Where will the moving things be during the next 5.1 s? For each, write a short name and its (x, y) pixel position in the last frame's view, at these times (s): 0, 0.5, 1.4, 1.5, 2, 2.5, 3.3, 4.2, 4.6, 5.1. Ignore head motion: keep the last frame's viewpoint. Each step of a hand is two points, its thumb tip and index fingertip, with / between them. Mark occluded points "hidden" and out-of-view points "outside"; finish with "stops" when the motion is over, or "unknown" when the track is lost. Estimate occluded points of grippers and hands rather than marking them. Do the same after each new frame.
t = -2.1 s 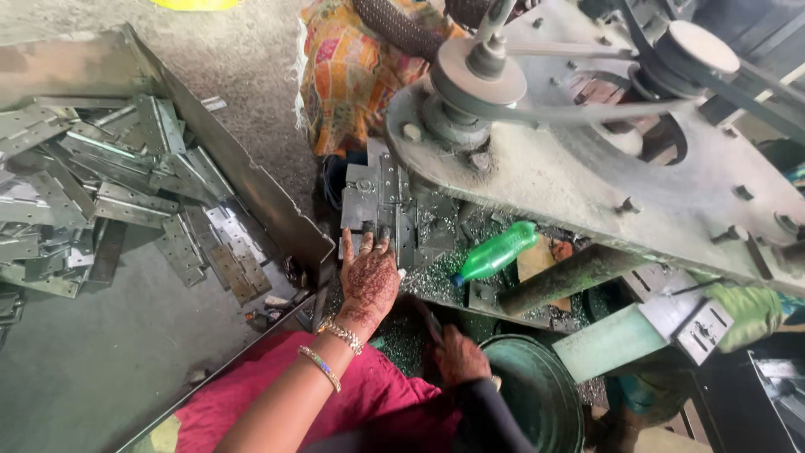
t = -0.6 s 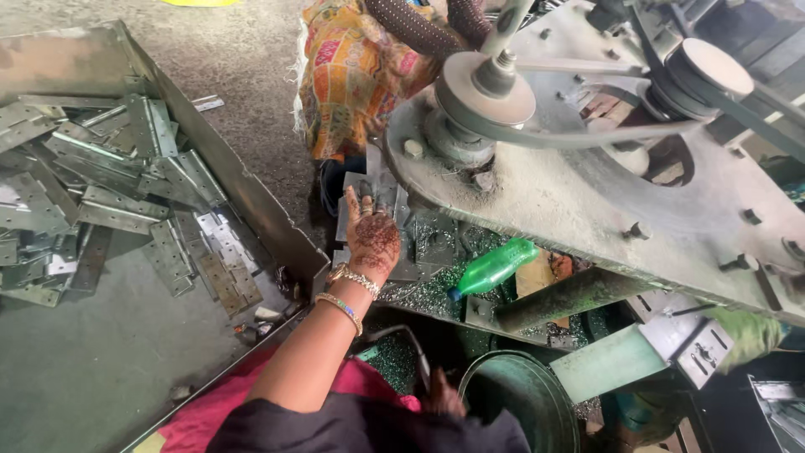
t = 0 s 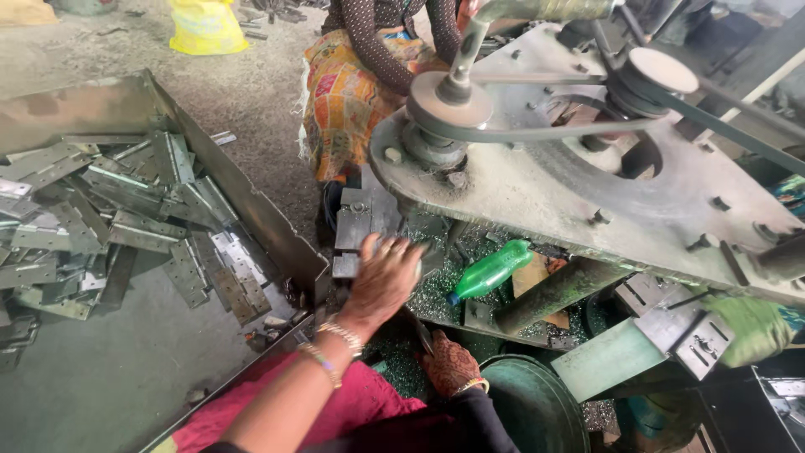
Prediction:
bent metal lever handle: (420, 331) (419, 328) (422, 336) (421, 340) (417, 354) (418, 347) (428, 340) (435, 312) (410, 324) (415, 321)
steel hinge: (395, 245) (386, 266) (384, 259) (385, 254) (381, 238) (381, 225) (376, 204) (384, 208) stops
steel hinge: (189, 272) (189, 272) (189, 272) (189, 272) (189, 272) (189, 272) (189, 272) (195, 261) (378, 262) (386, 260)
left hand: (413, 269)/(413, 256) (388, 294)/(382, 274) (389, 291)/(381, 261) (387, 289)/(380, 261) (380, 261)/(379, 253) (381, 261)/(379, 248) (388, 238)/(384, 227) (216, 272)/(205, 268) (388, 300)/(393, 274) (391, 288)/(386, 264)
right hand: (419, 357)/(435, 341) (417, 354)/(435, 331) (430, 369)/(439, 355) (428, 375)/(438, 362) (426, 382)/(439, 356) (427, 383)/(439, 353) (433, 383)/(445, 355) (458, 319)/(465, 303) (420, 326)/(433, 308) (421, 327)/(433, 311)

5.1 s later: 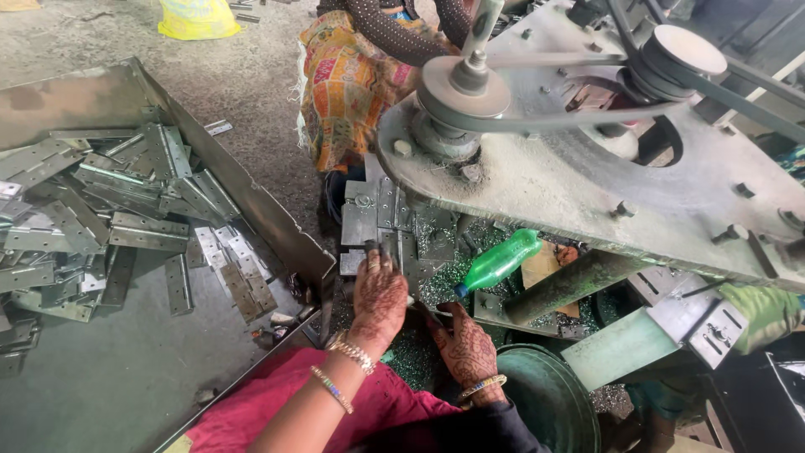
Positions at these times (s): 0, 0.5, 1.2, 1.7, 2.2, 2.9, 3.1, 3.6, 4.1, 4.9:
bent metal lever handle: (426, 315) (435, 337) (432, 339) (437, 329) (429, 329) (428, 319) (426, 320) (432, 342) (431, 350) (441, 320)
steel hinge: (396, 254) (397, 239) (387, 224) (388, 214) (395, 246) (398, 262) (385, 246) (391, 236) (394, 224) (400, 203)
left hand: (401, 281)/(395, 255) (406, 272)/(391, 252) (396, 256)/(391, 250) (395, 246)/(390, 234) (397, 282)/(394, 257) (397, 294)/(392, 275) (398, 279)/(389, 266) (393, 267)/(386, 252) (392, 262)/(389, 246) (272, 277)/(250, 265)
right hand: (433, 321)/(446, 304) (441, 364)/(454, 350) (443, 374)/(454, 353) (449, 374)/(459, 346) (442, 355)/(452, 336) (427, 344)/(440, 315) (431, 350)/(443, 328) (439, 377)/(451, 354) (439, 382)/(449, 357) (472, 331)/(479, 308)

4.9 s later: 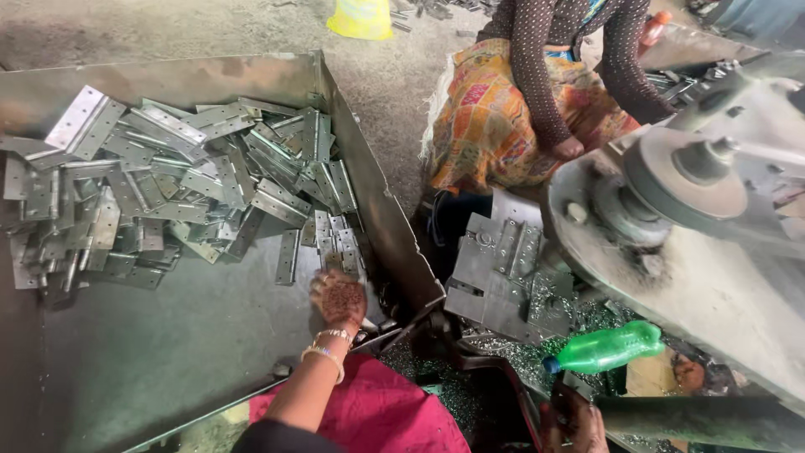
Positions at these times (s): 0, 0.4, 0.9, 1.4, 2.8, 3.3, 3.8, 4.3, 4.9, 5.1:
bent metal lever handle: (516, 384) (507, 372) (518, 389) (513, 399) (505, 394) (507, 394) (500, 402) (503, 392) (495, 413) (495, 392)
brownish steel hinge: (340, 271) (302, 265) (452, 293) (510, 306) (490, 270) (503, 302) (503, 290) (509, 271) (515, 256) (502, 275)
left hand: (358, 280)/(342, 262) (323, 288)/(306, 274) (414, 316)/(421, 299) (491, 336)/(489, 318) (481, 291)/(468, 276) (493, 333)/(490, 306) (496, 321)/(486, 303) (496, 313)/(486, 304) (502, 284)/(499, 267) (499, 322)/(488, 291)
right hand: (549, 411)/(564, 389) (530, 389)/(549, 369) (527, 399)/(547, 381) (515, 425)/(536, 414) (506, 432)/(520, 409) (502, 424)/(524, 391) (502, 435)/(516, 419) (495, 441)/(515, 422) (490, 441)/(511, 424) (499, 425)/(517, 406)

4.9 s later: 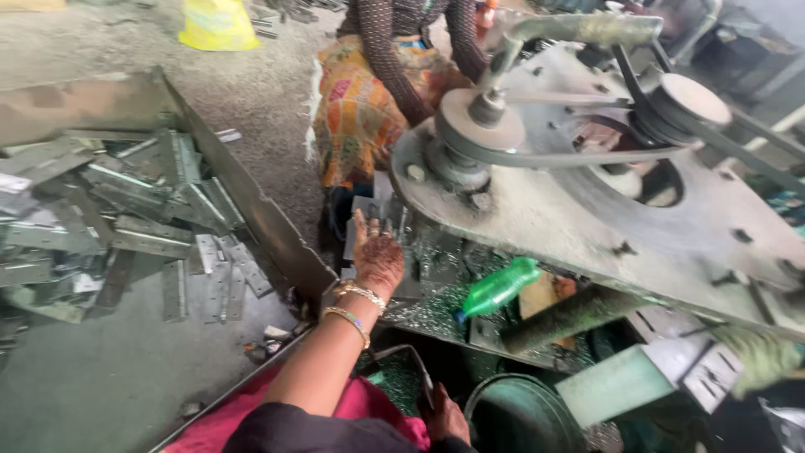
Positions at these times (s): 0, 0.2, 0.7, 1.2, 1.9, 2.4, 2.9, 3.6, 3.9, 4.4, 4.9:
bent metal lever handle: (420, 369) (413, 349) (424, 348) (417, 340) (408, 371) (412, 363) (427, 349) (417, 334) (413, 326) (415, 335) (418, 357)
brownish steel hinge: (396, 223) (387, 242) (404, 256) (390, 265) (381, 255) (383, 240) (395, 224) (383, 209) stops
steel hinge: (224, 292) (224, 292) (224, 292) (224, 292) (224, 292) (224, 292) (224, 292) (224, 292) (222, 272) (374, 260) (392, 256)
left hand: (390, 250)/(388, 237) (393, 282)/(379, 259) (420, 278)/(413, 273) (394, 293)/(386, 271) (383, 283)/(376, 270) (382, 280)/(378, 258) (395, 258)/(388, 243) (224, 295)/(201, 283) (222, 284)/(215, 280) (369, 274)/(371, 259) (392, 282)/(385, 271)
right hand: (420, 394)/(436, 374) (421, 376)/(434, 355) (421, 377)/(437, 349) (414, 366)/(431, 342) (407, 395)/(426, 379) (414, 394)/(434, 369) (432, 388)/(435, 359) (448, 347)/(454, 328) (434, 336)/(446, 316) (419, 342)/(431, 325) (420, 383)/(433, 362)

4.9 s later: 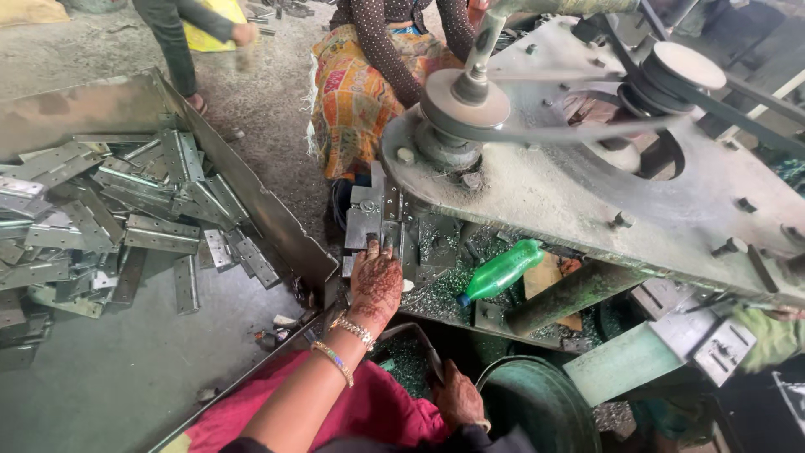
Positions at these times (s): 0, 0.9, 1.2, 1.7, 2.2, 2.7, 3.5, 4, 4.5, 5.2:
steel hinge: (396, 245) (390, 230) (386, 229) (387, 218) (388, 216) (400, 250) (398, 249) (389, 241) (394, 240) (390, 220)
left hand: (398, 272)/(391, 261) (390, 259)/(382, 241) (381, 258)/(372, 243) (394, 257)/(389, 242) (393, 256)/(385, 233) (416, 275)/(432, 261) (395, 277)/(392, 264) (393, 267)/(388, 260) (400, 266)/(397, 266) (396, 250)/(390, 239)
right hand: (430, 371)/(443, 351) (427, 360)/(441, 348) (427, 373)/(440, 359) (428, 382)/(445, 358) (424, 390)/(436, 368) (427, 353)/(437, 331) (424, 376)/(441, 363) (429, 377)/(442, 360) (431, 381)/(442, 367) (440, 387)/(454, 365)

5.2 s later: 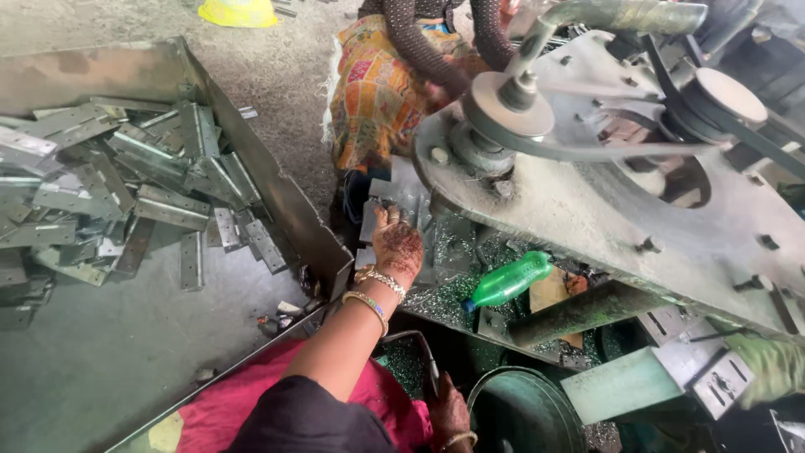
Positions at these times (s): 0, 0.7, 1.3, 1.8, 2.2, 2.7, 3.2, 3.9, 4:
bent metal lever handle: (429, 355) (430, 363) (437, 318) (443, 318) (436, 341) (430, 353) (430, 355) (435, 349) (431, 360)
steel hinge: (265, 245) (265, 245) (250, 235) (251, 284) (408, 277) (423, 248) (418, 230) (417, 216) (417, 219)
left hand: (414, 246)/(408, 235) (408, 236)/(407, 222) (273, 255)/(250, 249) (234, 289)/(220, 289) (394, 301)/(398, 290) (409, 285)/(403, 274) (414, 262)/(410, 255) (411, 247)/(406, 241) (414, 243)/(410, 234)
right hand: (438, 388)/(453, 367) (429, 398)/(447, 374) (459, 322)/(469, 304) (456, 320)/(467, 305) (448, 349)/(459, 331) (431, 382)/(444, 368) (434, 383)/(447, 371) (443, 390)/(453, 376) (440, 391)/(451, 375)

